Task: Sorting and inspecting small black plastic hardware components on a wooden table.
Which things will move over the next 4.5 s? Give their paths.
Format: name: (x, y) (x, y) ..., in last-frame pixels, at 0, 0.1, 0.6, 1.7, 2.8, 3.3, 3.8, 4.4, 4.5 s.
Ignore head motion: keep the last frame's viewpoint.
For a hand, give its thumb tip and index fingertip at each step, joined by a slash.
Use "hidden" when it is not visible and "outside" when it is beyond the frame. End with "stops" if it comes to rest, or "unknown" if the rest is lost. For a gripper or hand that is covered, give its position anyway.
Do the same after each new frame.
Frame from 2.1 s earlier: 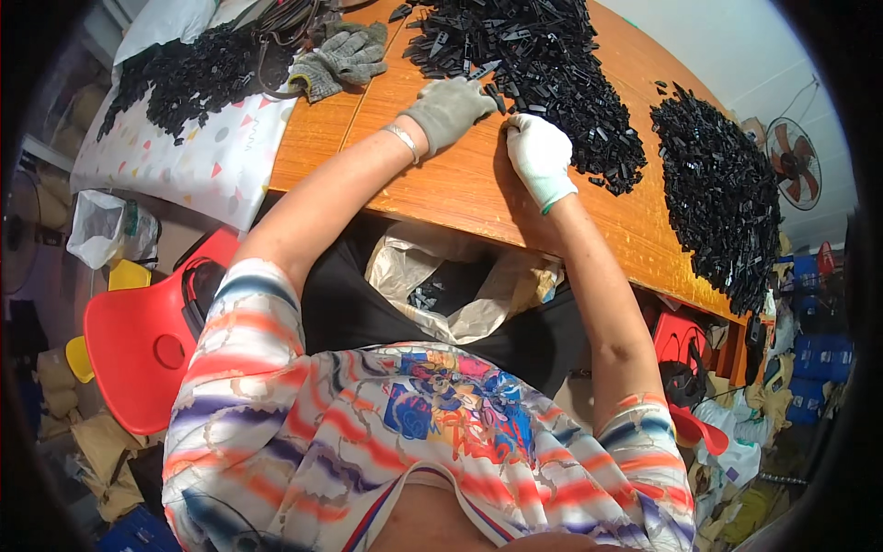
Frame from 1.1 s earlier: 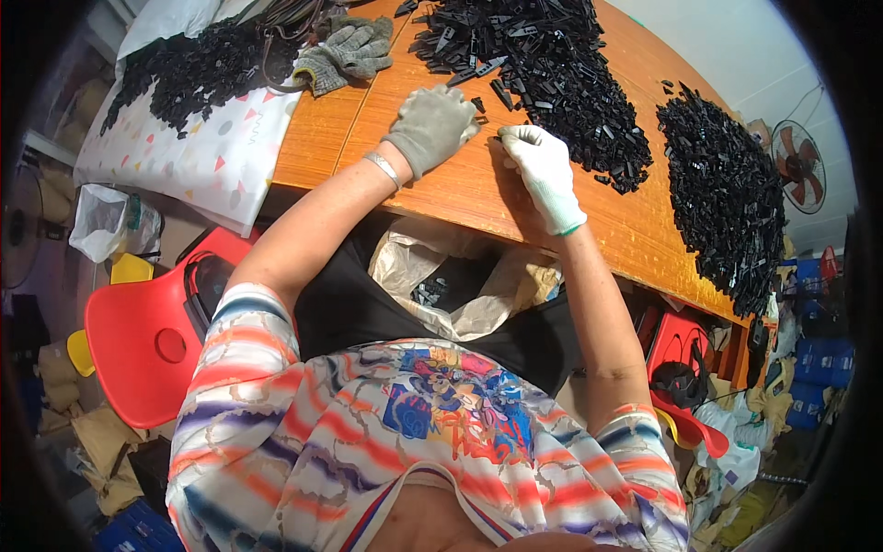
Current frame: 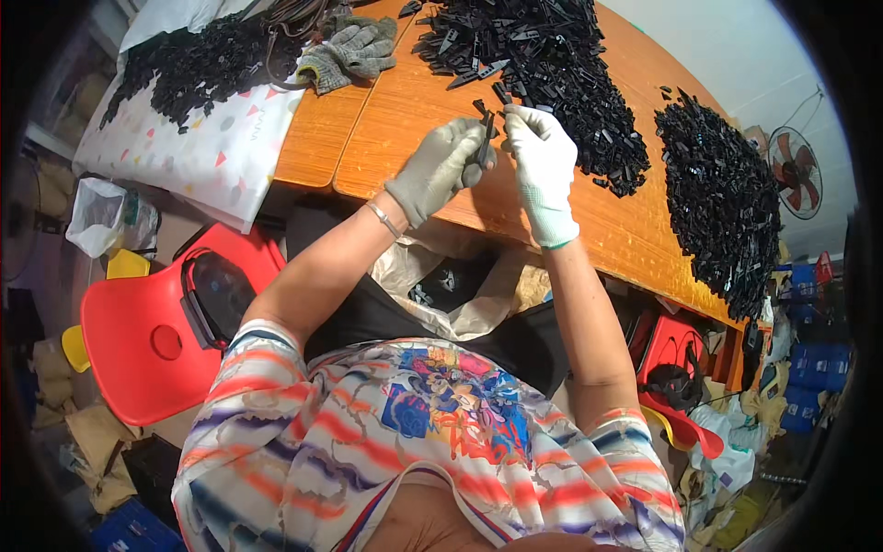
long black plastic clip piece: (462, 80) (462, 80) (462, 80) (462, 80) (462, 80) (466, 95) (469, 109) (479, 136) (476, 124)
left hand: (482, 125)/(489, 144) (483, 125)/(488, 142) (481, 128)/(487, 137) (465, 121)/(479, 135) (448, 231)/(455, 199) (456, 85)/(451, 77) (453, 104)/(453, 102) (477, 124)/(480, 114) (470, 115)/(478, 113)
right hand: (514, 117)/(510, 111) (511, 117)/(507, 111) (500, 118)/(499, 112) (471, 128)/(486, 129) (492, 174)/(488, 180) (479, 107)/(476, 103) (476, 118)/(490, 112) (489, 133)/(483, 143) (501, 133)/(495, 137)

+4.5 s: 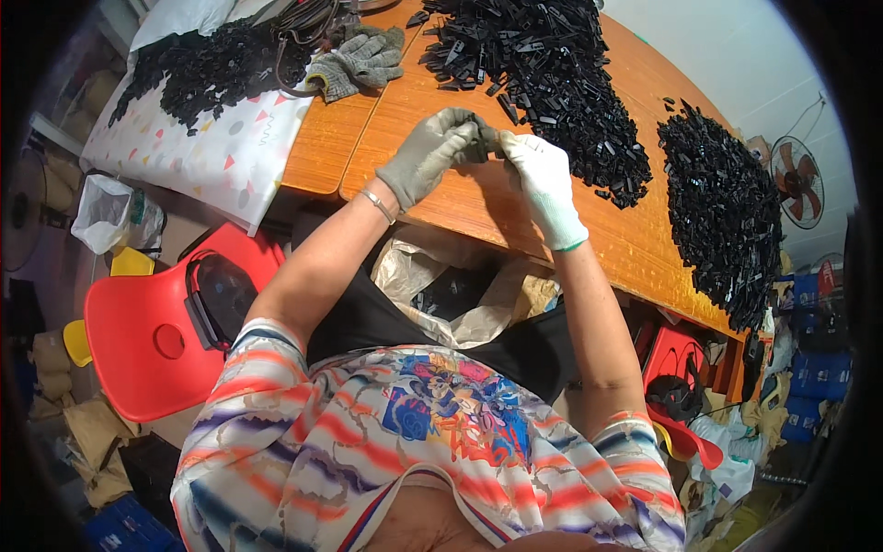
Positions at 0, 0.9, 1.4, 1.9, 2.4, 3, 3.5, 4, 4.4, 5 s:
long black plastic clip piece: (479, 135) (482, 131) (481, 141) (505, 131) (496, 169) hidden hidden hidden hidden hidden
long black plastic clip piece: hidden hidden hidden hidden hidden hidden (469, 108) (473, 109) (477, 109) (489, 121)
left hand: (473, 126)/(481, 124) (475, 132)/(484, 134) (474, 142)/(479, 149) (496, 127)/(500, 141) (483, 171)/(493, 160) (446, 121)/(443, 107) (451, 94)/(451, 94) (467, 110)/(454, 105) (476, 119)/(469, 111) (482, 124)/(491, 133)
right hand: (504, 144)/(497, 148) (495, 126)/(492, 119) (483, 146)/(491, 143) (516, 130)/(512, 131) (493, 169)/(486, 184) (513, 137)/(529, 142) (526, 158)/(526, 153) (519, 158)/(519, 165) (511, 146)/(504, 150) (504, 117)/(500, 112)

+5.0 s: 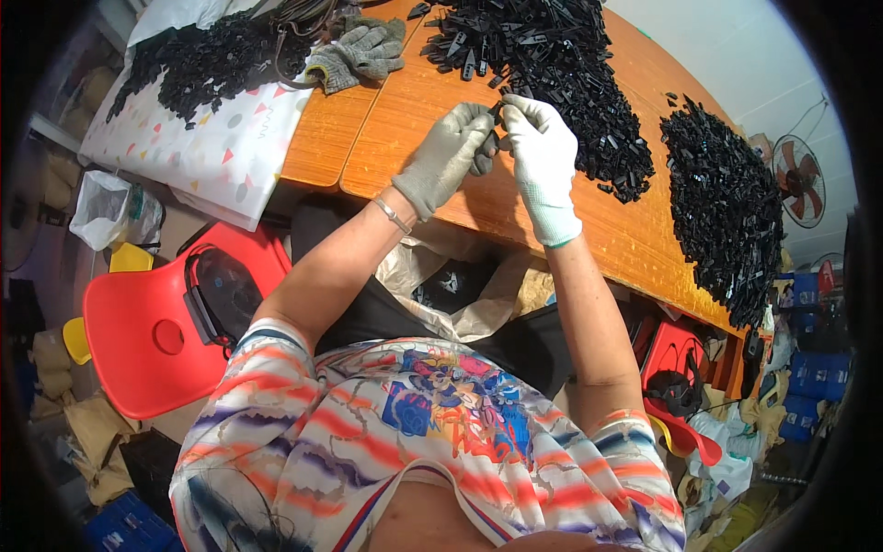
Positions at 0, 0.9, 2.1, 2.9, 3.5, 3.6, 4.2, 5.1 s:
long black plastic clip piece: (494, 113) hidden (502, 168) hidden hidden hidden hidden hidden
long black plastic clip piece: hidden hidden hidden (514, 110) (499, 119) (501, 119) (502, 119) (505, 133)
left hand: (486, 116)/(496, 125) (486, 127)/(495, 140) (492, 156)/(508, 159) (505, 101)/(515, 95) (497, 118)/(505, 119) (496, 119)/(506, 120) (497, 127)/(504, 132) (488, 129)/(495, 149)
right hand: (509, 109)/(505, 104) (491, 133)/(502, 132) (509, 155)/(503, 164) (520, 130)/(529, 127) (527, 115)/(521, 119) (526, 114)/(521, 118) (519, 108)/(516, 110) (499, 141)/(505, 140)

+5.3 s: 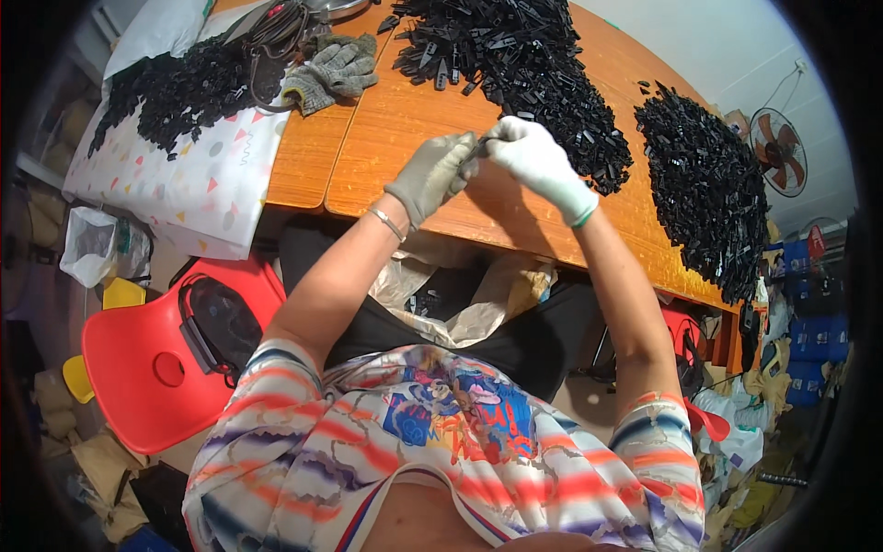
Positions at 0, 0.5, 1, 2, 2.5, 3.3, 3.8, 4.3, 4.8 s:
long black plastic clip piece: (481, 142) (477, 141) (461, 203) hidden hidden hidden hidden hidden hidden
long black plastic clip piece: hidden hidden hidden hidden (480, 149) (471, 131) (468, 134) (481, 136) (493, 138)
left hand: (473, 138)/(474, 156) (459, 141)/(475, 148) (459, 194)/(470, 201) (466, 86)/(457, 82) (473, 141)/(483, 140) (464, 137)/(472, 142) (463, 142)/(464, 144) (466, 140)/(474, 147) (479, 140)/(483, 151)
right hand: (490, 139)/(491, 141) (501, 143)/(493, 129) (473, 185)/(472, 191) (506, 138)/(506, 135) (485, 126)/(480, 130) (488, 121)/(483, 112) (478, 134)/(485, 129) (476, 145)/(483, 140) (505, 132)/(507, 144)

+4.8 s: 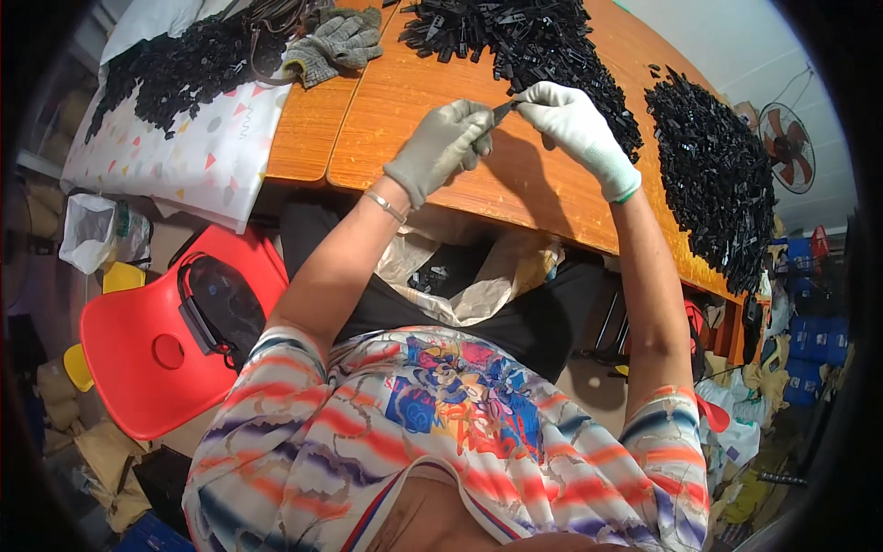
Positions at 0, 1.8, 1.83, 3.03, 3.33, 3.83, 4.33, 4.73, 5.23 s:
long black plastic clip piece: hidden hidden hidden (450, 119) (426, 131) (441, 124) (469, 134) (476, 127) (477, 131)
left hand: (487, 112)/(491, 123) (460, 59)/(459, 29) (461, 64)/(461, 34) (436, 119)/(442, 106) (424, 109)/(433, 95) (438, 128)/(425, 113) (461, 134)/(474, 134) (467, 134)/(476, 132) (471, 137)/(478, 133)
right hand: (514, 105)/(516, 117) (515, 129)/(510, 119) (514, 129)/(508, 119) (523, 149)/(520, 141) (532, 143)/(522, 141) (526, 156)/(531, 151) (507, 126)/(502, 130) (495, 118)/(492, 119) (491, 128)/(488, 120)

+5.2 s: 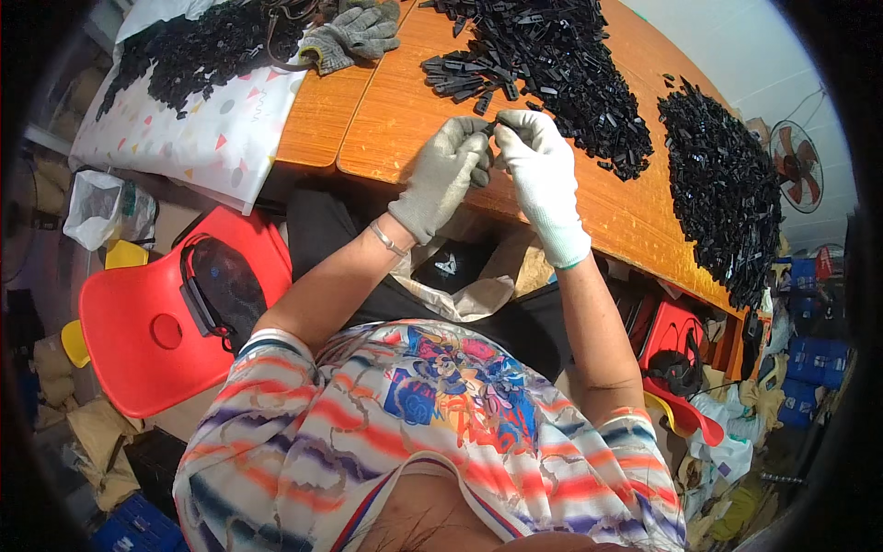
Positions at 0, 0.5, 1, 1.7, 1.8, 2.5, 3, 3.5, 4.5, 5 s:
long black plastic clip piece: (490, 128) (499, 132) (509, 135) (504, 159) (498, 172) hidden hidden hidden hidden hidden
long black plastic clip piece: hidden hidden hidden hidden hidden hidden (471, 132) (490, 124) (512, 121) (515, 118)
left hand: (483, 134)/(491, 131) (482, 131)/(490, 138) (495, 129)/(502, 144) (492, 147)/(499, 163) (489, 162)/(495, 181) (478, 106)/(488, 98) (466, 127)/(478, 122) (487, 128)/(471, 122) (502, 122)/(510, 130) (507, 119)/(512, 128)
right hand: (503, 126)/(502, 119) (490, 137)/(498, 133) (522, 126)/(523, 134) (517, 131)/(508, 129) (506, 146)/(499, 149) (532, 140)/(552, 151) (539, 154)/(550, 156) (516, 156)/(512, 160) (529, 122)/(531, 112) (528, 125)/(530, 113)

